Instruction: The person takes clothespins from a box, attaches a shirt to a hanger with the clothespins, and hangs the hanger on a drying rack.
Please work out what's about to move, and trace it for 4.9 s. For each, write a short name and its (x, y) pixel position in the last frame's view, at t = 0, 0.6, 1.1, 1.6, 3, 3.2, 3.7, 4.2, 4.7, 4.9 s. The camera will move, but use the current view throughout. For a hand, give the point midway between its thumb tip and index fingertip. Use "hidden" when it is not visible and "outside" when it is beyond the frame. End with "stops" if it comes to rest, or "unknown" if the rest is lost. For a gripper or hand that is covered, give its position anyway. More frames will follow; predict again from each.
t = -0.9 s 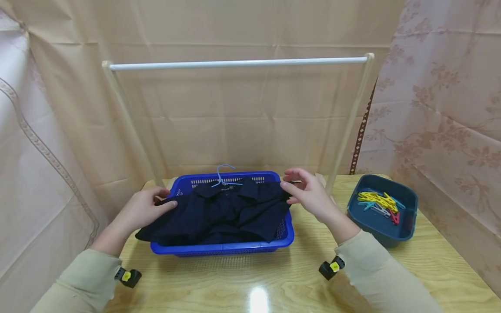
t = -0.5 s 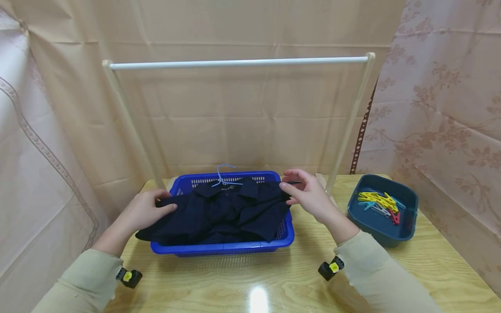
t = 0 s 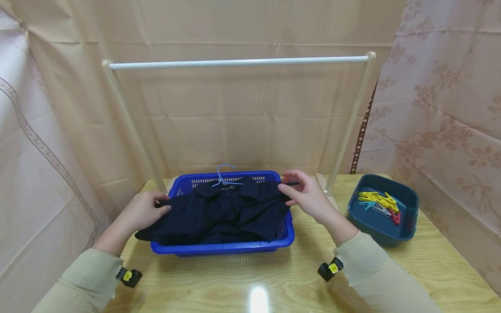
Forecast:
light blue wire hanger: (222, 182) (222, 182) (222, 182) (222, 182) (221, 181) (221, 181) (220, 181) (220, 178) (222, 166) (223, 164)
left hand: (172, 204) (175, 205) (178, 207) (179, 212) (171, 210) (171, 209) (168, 209) (163, 207) (158, 198) (156, 198)

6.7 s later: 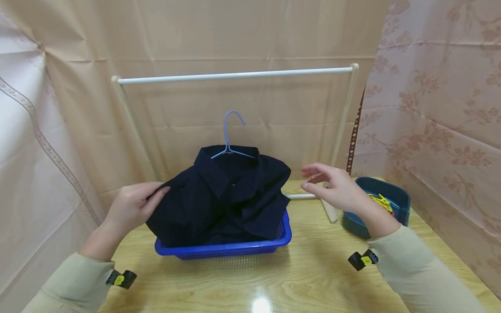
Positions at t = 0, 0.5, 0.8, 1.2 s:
dark navy shirt: (222, 200) (225, 197) (229, 195) (235, 195)
light blue wire hanger: (228, 150) (234, 144) (240, 142) (250, 143)
left hand: (169, 192) (175, 186) (180, 185) (188, 187)
right hand: (302, 180) (313, 173) (323, 171) (335, 171)

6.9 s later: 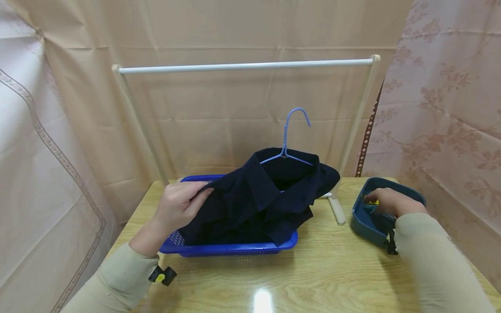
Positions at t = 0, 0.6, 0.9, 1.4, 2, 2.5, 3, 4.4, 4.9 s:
teal clothespin: (370, 208) (370, 207) (369, 207) (370, 207) (371, 205) (376, 200) (379, 197) (381, 185) (377, 182)
right hand: (369, 208) (369, 210) (371, 210) (370, 212) (367, 208) (373, 204) (377, 198) (380, 186) (375, 181)

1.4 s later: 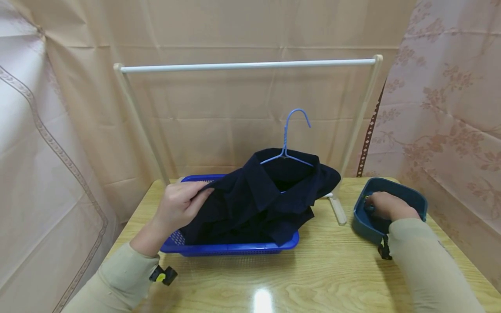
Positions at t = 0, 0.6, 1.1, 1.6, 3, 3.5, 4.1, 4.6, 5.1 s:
teal clothespin: (370, 208) (371, 205) (377, 201) (380, 197) (382, 186) (378, 183) (370, 179) (361, 177) (352, 176)
right hand: (370, 212) (368, 209) (374, 204) (378, 199) (380, 187) (376, 182) (367, 177) (360, 176) (352, 176)

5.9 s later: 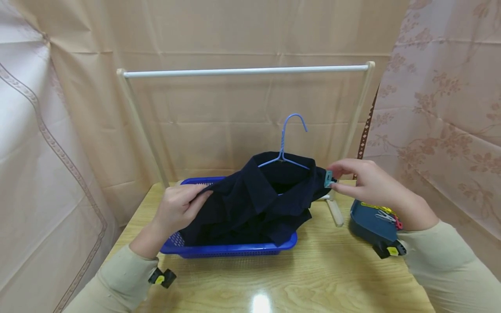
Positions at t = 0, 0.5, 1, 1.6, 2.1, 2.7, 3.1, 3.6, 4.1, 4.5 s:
teal clothespin: (328, 179) (314, 181) (301, 180) (286, 180) (277, 178) (263, 173) (253, 167) (243, 163) (233, 169) (232, 172)
right hand: (329, 179) (318, 181) (305, 181) (290, 179) (281, 177) (268, 172) (258, 167) (248, 164) (238, 169) (235, 172)

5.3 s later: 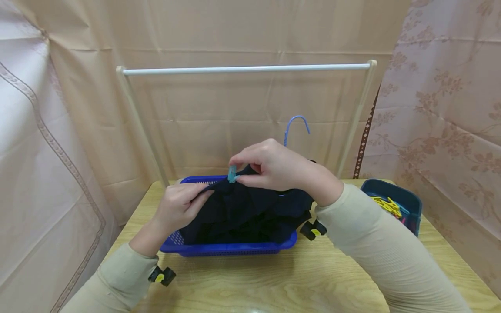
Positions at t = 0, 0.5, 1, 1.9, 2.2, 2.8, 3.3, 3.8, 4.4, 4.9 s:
right hand: (234, 176) (235, 180) (235, 179) (232, 182) (232, 183) (231, 183) (230, 180) (231, 179) (235, 178) (244, 172)

